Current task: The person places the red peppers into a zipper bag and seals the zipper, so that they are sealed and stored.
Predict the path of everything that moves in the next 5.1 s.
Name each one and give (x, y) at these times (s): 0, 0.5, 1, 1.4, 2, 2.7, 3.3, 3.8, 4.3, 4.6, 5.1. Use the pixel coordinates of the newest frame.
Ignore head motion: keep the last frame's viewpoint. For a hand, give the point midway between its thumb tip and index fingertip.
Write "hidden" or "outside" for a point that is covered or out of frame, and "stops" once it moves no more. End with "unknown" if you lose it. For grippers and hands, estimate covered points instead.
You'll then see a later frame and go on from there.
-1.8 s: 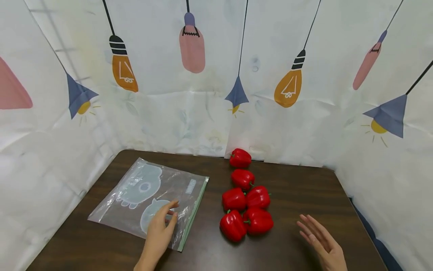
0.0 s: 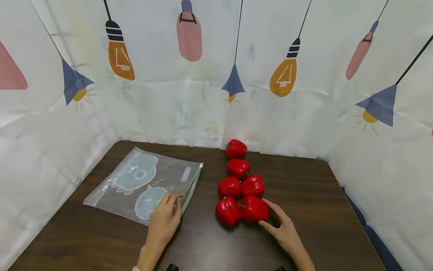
translucent zipper bag: (147, 187) (147, 184) (147, 185) (147, 185) (146, 184) (146, 183) (145, 186) (142, 188) (132, 196) (130, 195) (131, 193)
red bell pepper: (254, 209) (257, 207) (245, 204) (231, 199) (203, 194) (183, 193) (178, 194) (175, 194) (169, 194) (162, 195) (157, 194)
left hand: (172, 202) (167, 198) (166, 197) (164, 196) (162, 195) (159, 195) (161, 196) (162, 196) stops
right hand: (255, 213) (260, 210) (246, 208) (229, 201) (200, 197) (179, 193) (176, 198) (175, 199) (170, 200) stops

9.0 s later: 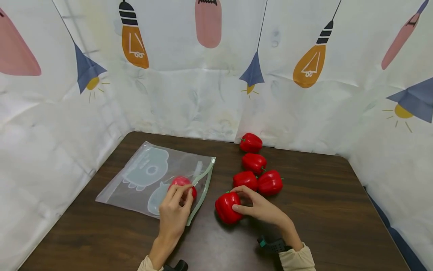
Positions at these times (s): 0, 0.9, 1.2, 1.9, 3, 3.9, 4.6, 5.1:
red bell pepper: (229, 208) (206, 192) (204, 192) (199, 186) (189, 182) stops
right hand: (226, 202) (203, 188) (199, 189) (195, 184) (185, 183) (183, 184) (187, 185) (198, 185)

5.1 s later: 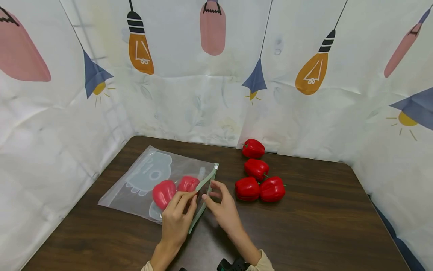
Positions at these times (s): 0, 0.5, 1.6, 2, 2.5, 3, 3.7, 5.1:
red bell pepper: (272, 190) (272, 190) (272, 190) (275, 188) (277, 187) (278, 186) (278, 186) (279, 179)
right hand: (200, 190) (225, 184) (272, 174) (276, 176) (274, 182) (275, 183) (276, 185) (279, 177)

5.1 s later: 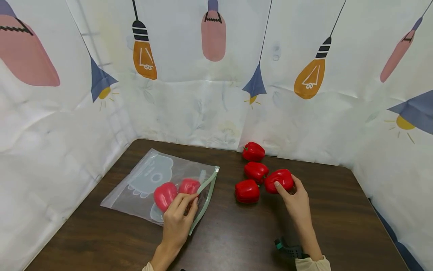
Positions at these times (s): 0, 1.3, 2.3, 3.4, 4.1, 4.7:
red bell pepper: (279, 181) (227, 183) (212, 194) (198, 195) (185, 200) (172, 203)
right hand: (278, 179) (222, 181) (206, 192) (199, 195) (191, 204) (185, 208)

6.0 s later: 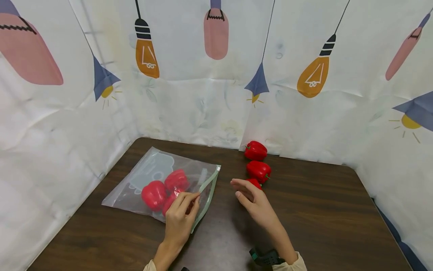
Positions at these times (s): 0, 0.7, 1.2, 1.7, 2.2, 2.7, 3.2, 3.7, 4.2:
red bell pepper: (252, 185) (252, 185) (252, 185) (252, 185) (248, 191) (246, 192) (237, 193) (226, 194) (212, 196)
right hand: (227, 189) (259, 181) (255, 186) (253, 189) (253, 190) (250, 190) (241, 192) (230, 193) (215, 195)

